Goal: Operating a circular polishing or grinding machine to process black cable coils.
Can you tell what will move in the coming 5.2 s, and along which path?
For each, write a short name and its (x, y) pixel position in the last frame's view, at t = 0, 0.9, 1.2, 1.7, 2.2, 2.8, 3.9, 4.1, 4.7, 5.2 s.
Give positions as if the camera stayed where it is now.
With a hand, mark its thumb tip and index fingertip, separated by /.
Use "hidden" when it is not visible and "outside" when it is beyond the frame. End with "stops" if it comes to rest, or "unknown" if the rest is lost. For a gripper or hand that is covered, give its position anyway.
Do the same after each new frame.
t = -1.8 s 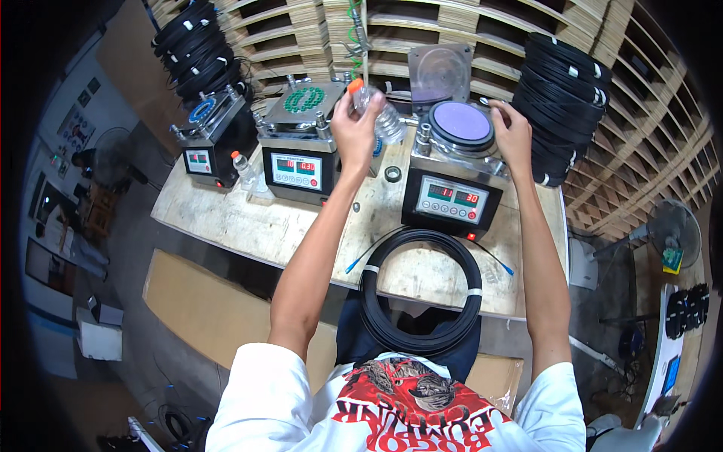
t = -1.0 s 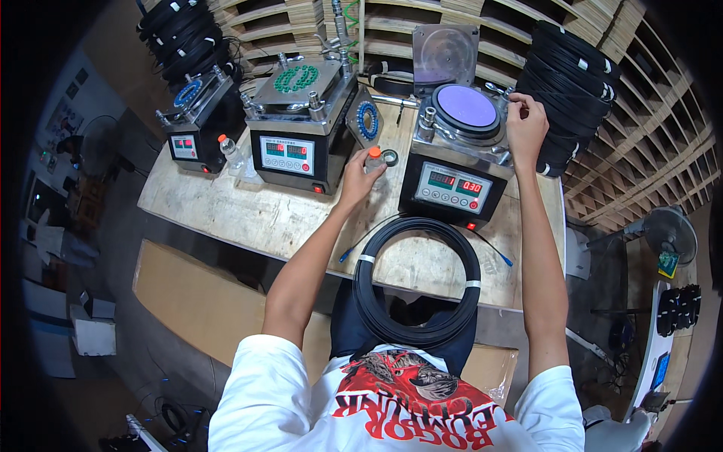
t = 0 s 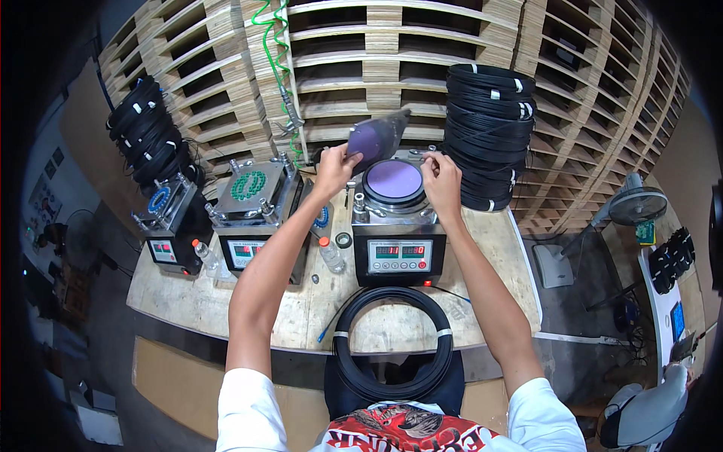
square metal polishing plate with green connector holders: (377, 138) (392, 158) (389, 169) (391, 178) stops
left hand: (352, 156)/(351, 148) (358, 161)/(355, 151) (360, 172)/(356, 162) (359, 180)/(353, 172) (349, 196)/(330, 164) (339, 172)/(336, 156) (317, 178)/(323, 171) (327, 260)/(329, 258) (339, 299)/(341, 294) (327, 303)/(334, 294)
right hand: (419, 158)/(419, 157) (421, 153)/(418, 148) (419, 171)/(421, 161) (417, 176)/(420, 171) (431, 187)/(437, 164) (433, 186)/(439, 159) (451, 192)/(448, 182) (444, 273)/(443, 267) (432, 292)/(433, 285) (438, 291)/(433, 288)

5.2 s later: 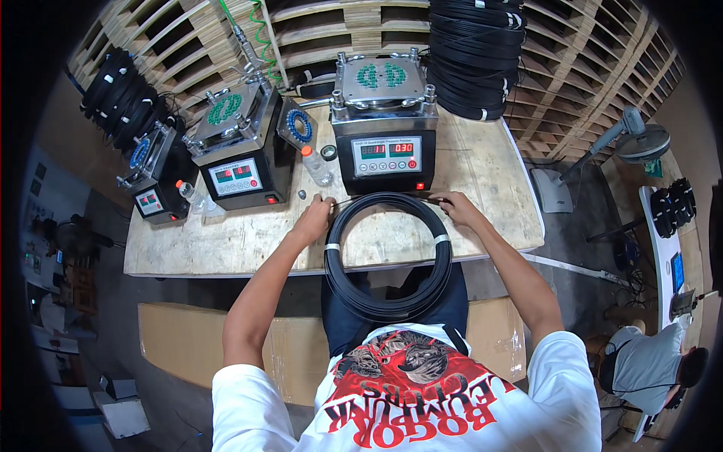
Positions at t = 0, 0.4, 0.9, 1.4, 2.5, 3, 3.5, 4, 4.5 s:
black cable coil with blue connectors: (387, 257) (389, 256) (388, 256) (281, 233) (216, 144) (182, 146) (172, 160) (199, 151) (195, 138)
left hand: (323, 217)/(330, 208) (333, 214)/(336, 212) (344, 229)/(332, 211) (243, 216)/(229, 194) (193, 159)/(191, 140) (169, 146)/(177, 140) (159, 132)/(161, 119) (192, 90)/(201, 85) (211, 93)/(211, 95)
right hand: (439, 200)/(434, 198) (438, 201)/(431, 193) (427, 226)/(434, 204) (343, 191)/(346, 158) (272, 102)/(286, 99) (286, 107)/(286, 107) (305, 69)/(297, 61) (275, 49)/(279, 45) (249, 86)/(252, 80)

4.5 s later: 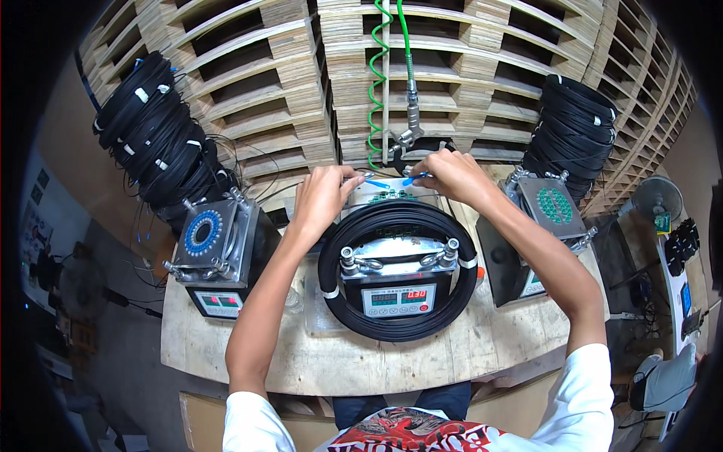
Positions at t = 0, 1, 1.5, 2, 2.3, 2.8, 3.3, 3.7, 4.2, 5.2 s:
left hand: (360, 177)/(350, 177) (359, 186)/(365, 178) (362, 194)/(368, 186) (371, 191)/(376, 180) (374, 185)/(380, 174) (373, 190)/(378, 181) (384, 192)/(384, 187) (385, 195)/(388, 190) stops
right hand: (420, 183)/(416, 173) (411, 188)/(411, 182) (412, 189)/(409, 181) (408, 194)/(407, 185) (407, 194)/(406, 186) (412, 194)/(408, 185) (412, 192)/(412, 186) stops

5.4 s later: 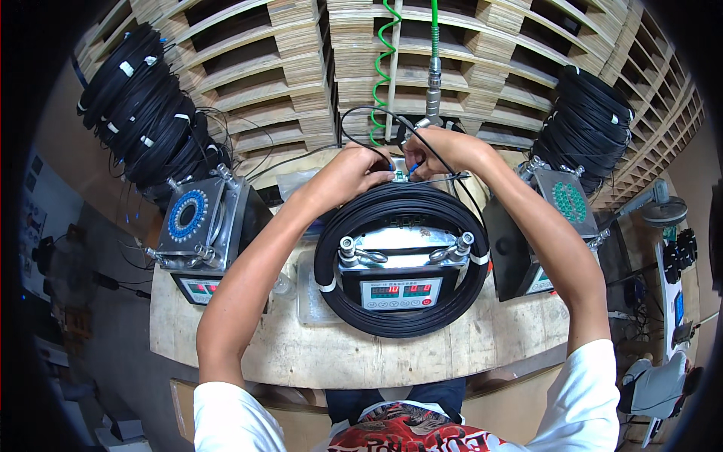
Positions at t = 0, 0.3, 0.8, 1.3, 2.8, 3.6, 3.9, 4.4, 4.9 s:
left hand: (394, 177)/(395, 167) (391, 177)/(386, 167) (381, 174)/(381, 166) (390, 166)/(402, 154) (398, 154)/(385, 160) (336, 123)/(344, 125) (332, 135)/(338, 134) (333, 137)/(341, 139) (333, 140)/(334, 130)
right hand: (420, 177)/(418, 167) (417, 177)/(412, 166) (404, 128)/(405, 148) (408, 154)/(425, 152) (441, 136)/(434, 135) (484, 161)/(477, 154) (487, 173)/(481, 161) (488, 176)/(479, 171) (485, 177)/(475, 173)

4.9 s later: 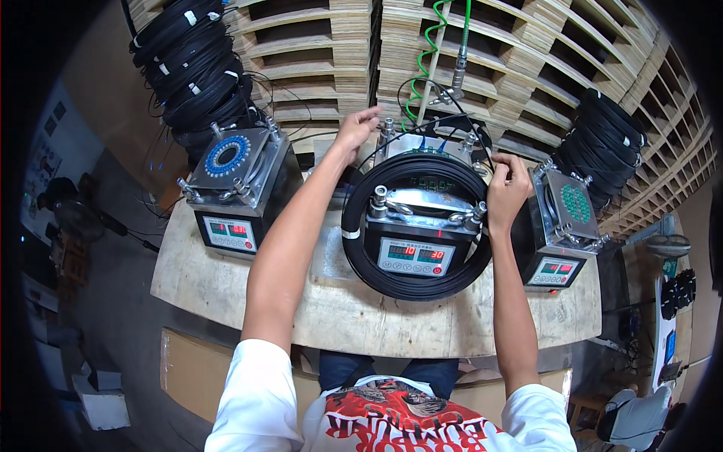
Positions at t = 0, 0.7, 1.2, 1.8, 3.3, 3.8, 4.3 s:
left hand: (377, 116)/(378, 109) (393, 215)/(379, 212) (365, 201)/(362, 200) (370, 207)/(358, 204) (358, 205)/(351, 204) (358, 204)/(350, 204) (362, 201)/(348, 192)
right hand: (504, 163)/(497, 158) (485, 202)/(484, 189) (484, 200)/(483, 190) (486, 197)/(484, 188) (496, 218)/(493, 218) (487, 226)/(493, 223) (455, 253)/(470, 243)

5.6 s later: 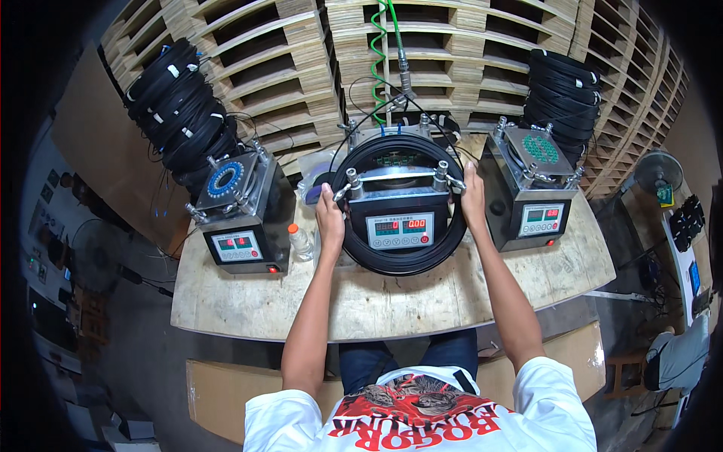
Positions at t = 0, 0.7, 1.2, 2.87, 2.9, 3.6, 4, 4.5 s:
left hand: (325, 184)/(341, 192) (321, 185)/(322, 177) (343, 198)/(333, 197) (337, 126)/(344, 131) (339, 125)/(344, 128) (347, 125)/(344, 129) (352, 123)/(346, 127) (351, 125)/(341, 124)
right hand: (473, 162)/(461, 178) (470, 165)/(463, 175) (451, 183)/(458, 181) (424, 116)/(426, 127) (426, 114)/(427, 125) (431, 124)/(428, 128) stops

